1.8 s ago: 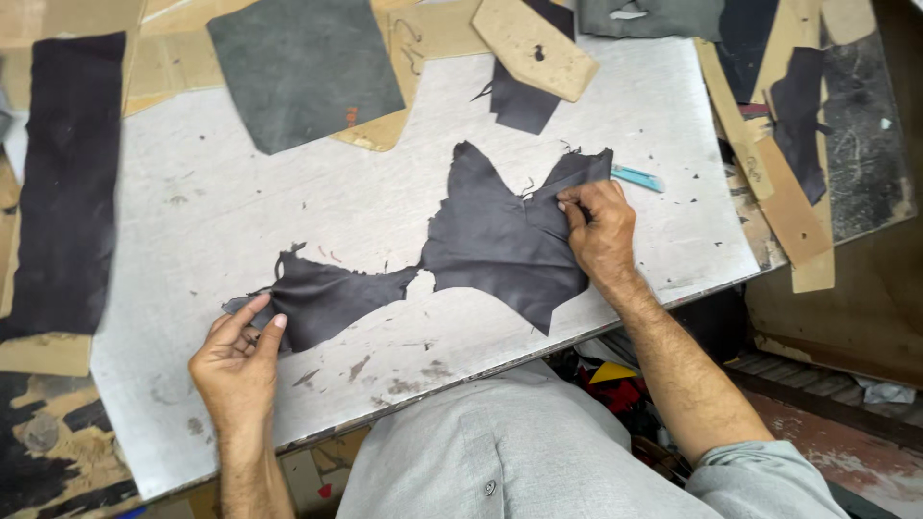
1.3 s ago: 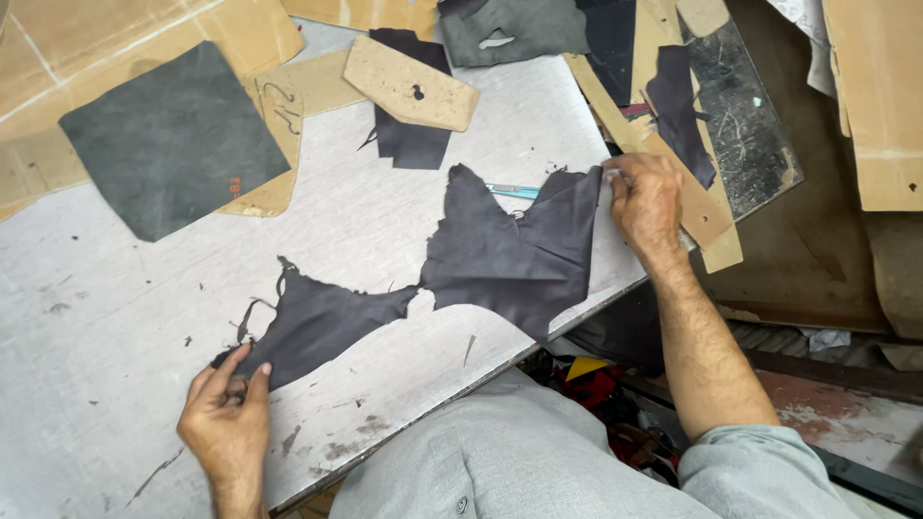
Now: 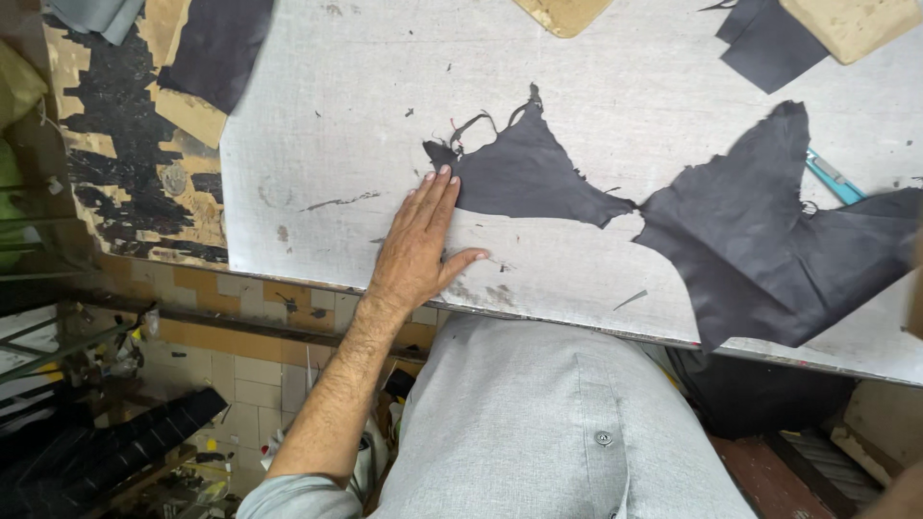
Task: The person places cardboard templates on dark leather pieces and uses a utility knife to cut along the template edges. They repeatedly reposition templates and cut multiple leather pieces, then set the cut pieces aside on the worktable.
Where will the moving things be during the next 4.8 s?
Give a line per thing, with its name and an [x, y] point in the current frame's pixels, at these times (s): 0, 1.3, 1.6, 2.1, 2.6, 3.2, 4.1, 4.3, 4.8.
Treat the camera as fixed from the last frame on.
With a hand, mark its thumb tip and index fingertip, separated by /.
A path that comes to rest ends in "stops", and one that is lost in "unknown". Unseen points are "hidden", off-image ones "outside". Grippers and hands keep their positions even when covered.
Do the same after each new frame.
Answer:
large irregular dark leather piece: [764, 245] [755, 246] [755, 246] [755, 246] [755, 246] [755, 246] [610, 216] [614, 214] [559, 175]
small triangular dark leather piece: [522, 176] [518, 176] [525, 177] [524, 171] [531, 174] [148, 171] stops
teal utility knife: [834, 179] [829, 159] outside [622, 205] [633, 233] [647, 204] [773, 234] [767, 234] [776, 233]
brown rectangular cardboard template: [916, 296] [783, 55] stops
left hand: [487, 256]/[450, 179] [463, 198]/[438, 155] [462, 188]/[443, 154] [470, 189]/[457, 157] [470, 165]/[469, 160] [127, 206]/[53, 199] [519, 202]/[499, 180] [519, 209]/[498, 163] [433, 203]/[441, 157]
right hand: [836, 290]/[862, 270] [855, 190]/[860, 167] outside [626, 264]/[628, 222] [637, 262]/[641, 229] [654, 208]/[666, 205] [719, 245]/[762, 237] [729, 244]/[738, 252] [733, 216]/[740, 226]

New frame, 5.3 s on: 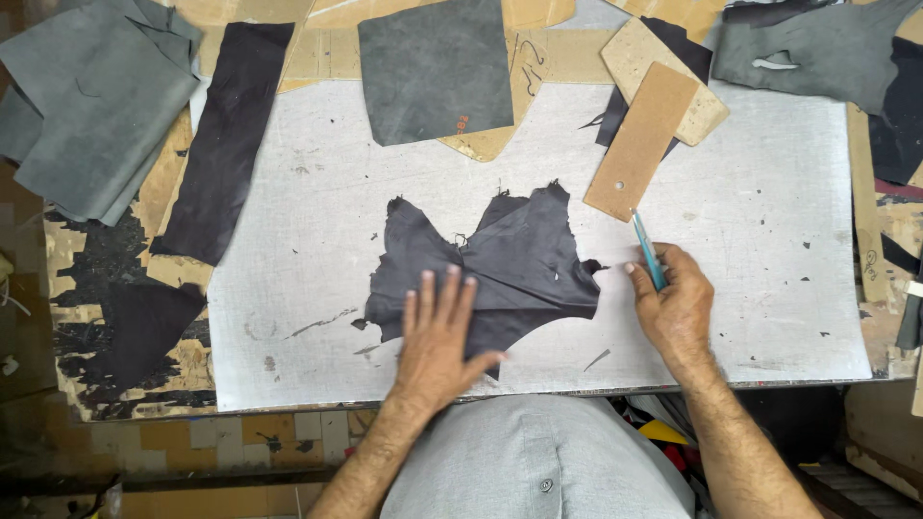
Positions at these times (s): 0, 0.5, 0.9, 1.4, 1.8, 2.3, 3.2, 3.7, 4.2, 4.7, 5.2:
teal utility knife: [649, 252] [638, 223] [635, 249] stops
beige tapered cardboard template: [656, 75] [656, 75] [662, 76] [736, 159] [626, 255] [540, 307] [426, 291] [421, 284] [408, 289] [398, 291] [423, 192]
left hand: [507, 357]/[466, 280] [562, 379]/[549, 277] [554, 391]/[563, 304] [527, 377]/[535, 352] [497, 369]/[504, 353] [497, 365]/[474, 323] [402, 304]/[387, 263] [428, 325]/[397, 284] [429, 357]/[381, 289] [411, 346]/[337, 308] [410, 340]/[360, 306]
right hand: [630, 268]/[642, 258] [646, 232]/[666, 202] [671, 150]/[712, 83] [721, 197]/[743, 180] [621, 262]/[642, 244] [558, 308]/[566, 283] [468, 335]/[469, 305] [455, 352]/[455, 316] [458, 321]/[432, 258] [443, 300]/[375, 247] [471, 199]/[465, 193]

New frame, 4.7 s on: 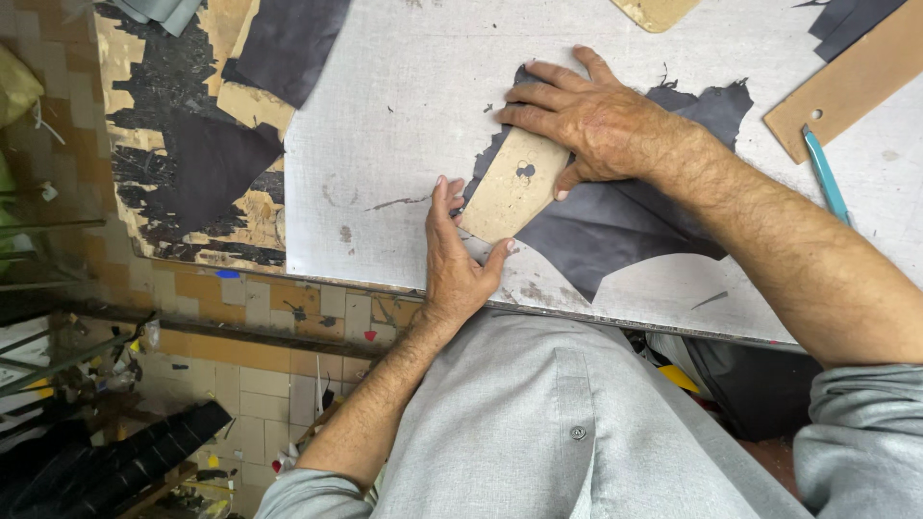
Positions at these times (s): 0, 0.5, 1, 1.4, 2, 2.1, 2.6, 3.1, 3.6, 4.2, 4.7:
beige tapered cardboard template: [519, 176] [597, 46] [542, 179] [548, 173] [552, 172] [551, 173] [547, 176] [539, 176] [542, 175] stops
left hand: [507, 244]/[439, 183] [507, 237]/[464, 187] [524, 254]/[513, 184] [529, 241]/[522, 180] [546, 259]/[524, 178] [546, 259]/[523, 178] [541, 266]/[518, 185] [530, 262]/[513, 186] [538, 254]/[512, 184] [545, 249]/[525, 190] [545, 245]/[525, 187]
right hand: [561, 198]/[499, 117] [651, 71]/[643, 61] [576, 220]/[576, 187] [559, 259]/[574, 205] [582, 253]/[580, 225] [580, 255]/[578, 228] [577, 255]/[578, 231] [569, 255]/[568, 233] [538, 271]/[614, 184] [753, 186]/[806, 147] outside

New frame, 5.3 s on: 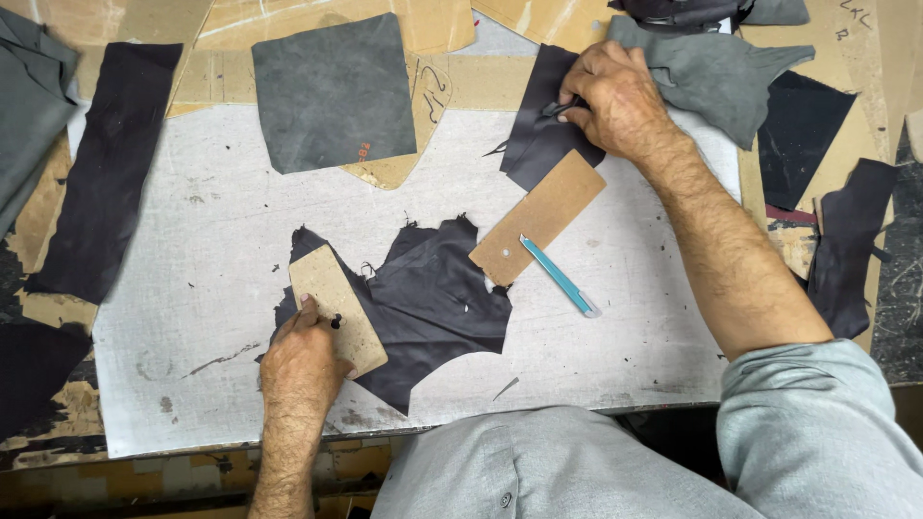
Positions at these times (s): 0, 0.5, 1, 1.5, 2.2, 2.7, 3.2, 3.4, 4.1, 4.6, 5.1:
teal utility knife: [558, 275] [558, 275] [569, 283] [522, 262] [335, 296] [271, 207] [294, 233] [293, 217] [329, 242] [338, 255] [415, 403]
brown rectangular cardboard template: [538, 218] [538, 218] [538, 218] [549, 216] [601, 231] stops
angular dark leather panel: [562, 118] [571, 149] stops
left hand: [349, 373]/[324, 338] [351, 374]/[323, 330] [352, 373]/[323, 324] [339, 369]/[336, 313] [431, 376]/[353, 322] [381, 353]/[356, 315] [386, 358]/[363, 323] [381, 355]/[356, 320] [370, 368]/[358, 323] [339, 359]/[301, 273] [337, 362]/[301, 274]
right hand: [564, 121]/[566, 100] [584, 56]/[578, 25] [571, 297]/[570, 264] [513, 256]/[499, 233] [350, 302]/[321, 303] [270, 218]/[253, 224] [312, 300]/[296, 316] [312, 278]/[294, 298] [330, 238]/[320, 242] [334, 266]/[331, 248] [407, 410]/[410, 396]

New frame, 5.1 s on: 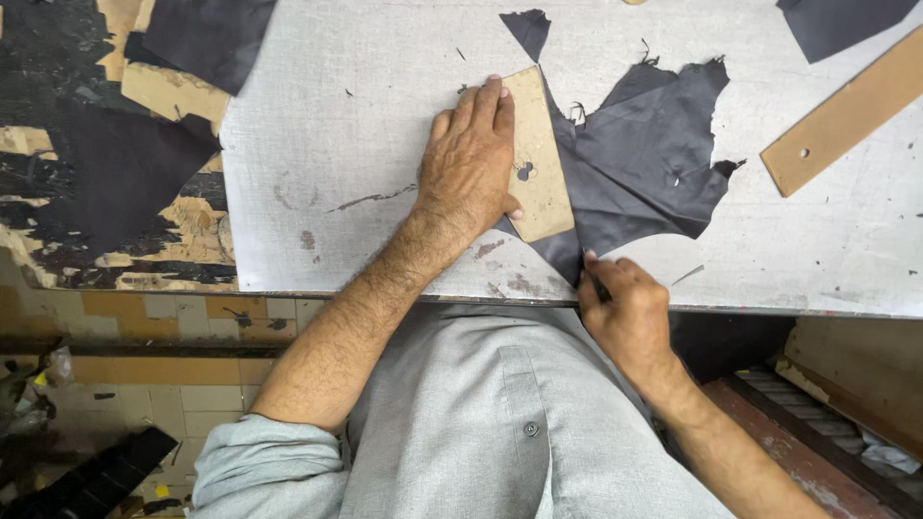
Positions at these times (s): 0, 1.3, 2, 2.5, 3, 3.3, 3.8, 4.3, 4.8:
large irregular dark leather piece: [623, 170] [623, 170] [623, 170] [623, 170] [623, 170] [623, 170] [645, 167] [663, 122] [604, 115]
teal utility knife: [593, 271] hidden [627, 217] [596, 222] [689, 238] [837, 108] [896, 75] [892, 148] [836, 159]
beige tapered cardboard template: [534, 159] [532, 157] [534, 155] [535, 158] [673, 199] [820, 69] outside stops
tapered dark leather cutout: hidden hidden hidden hidden hidden [760, 87] [872, 45] stops
left hand: [517, 213]/[502, 94] [498, 105]/[497, 97] [505, 165]/[499, 129] [509, 146]/[501, 74] [667, 202]/[679, 175] [630, 97]/[616, 74] [664, 121]/[656, 45] [635, 99]/[624, 84] [595, 160]/[584, 118]
right hand: [586, 277]/[591, 263] [499, 220]/[498, 202] [549, 249]/[534, 239] [624, 226]/[601, 220] [660, 230]/[665, 193] [809, 85]/[813, 78] [831, 62]/[850, 73] [845, 116]/[872, 108] [683, 114]/[747, 62]

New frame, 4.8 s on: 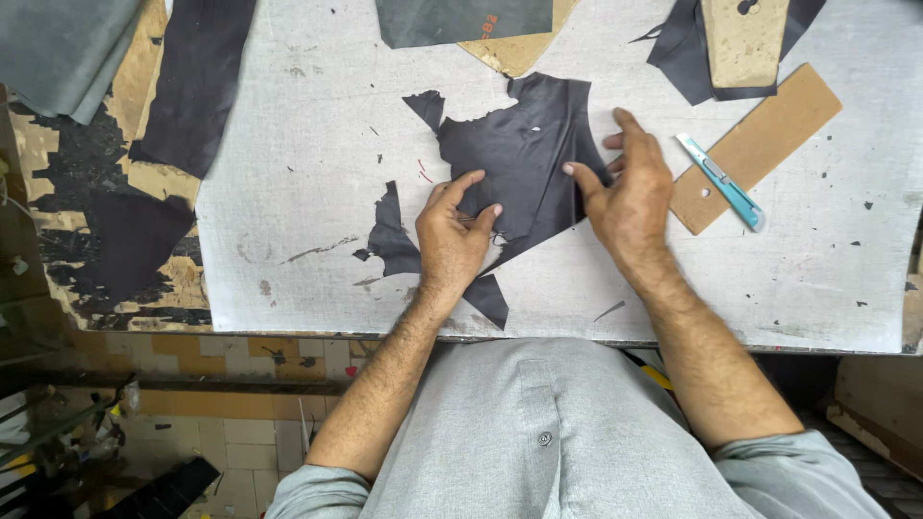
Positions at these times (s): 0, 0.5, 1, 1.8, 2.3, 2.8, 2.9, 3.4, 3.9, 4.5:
large irregular dark leather piece: [516, 170] [515, 215] [516, 246] [541, 213] stops
brown rectangular cardboard template: [754, 148] [754, 148] [754, 148] [735, 159] [742, 163] [812, 161] [826, 103] [550, 228] [538, 227] [545, 221]
left hand: [497, 212]/[482, 178] [478, 209]/[477, 194] [458, 216]/[467, 247] [584, 326]/[579, 226] [506, 264]/[483, 185] [480, 232]/[437, 167] [480, 232]/[433, 167] [471, 227]/[475, 209] [462, 225]/[466, 206] [512, 249]/[535, 230]
right hand: [567, 168]/[611, 121] [580, 211]/[589, 213] [607, 244]/[624, 251] [744, 161]/[823, 80] [737, 174]/[840, 90] [752, 153]/[808, 123] [765, 164]/[807, 146] [610, 250]/[629, 251] [578, 283]/[600, 266] [585, 279]/[601, 270]

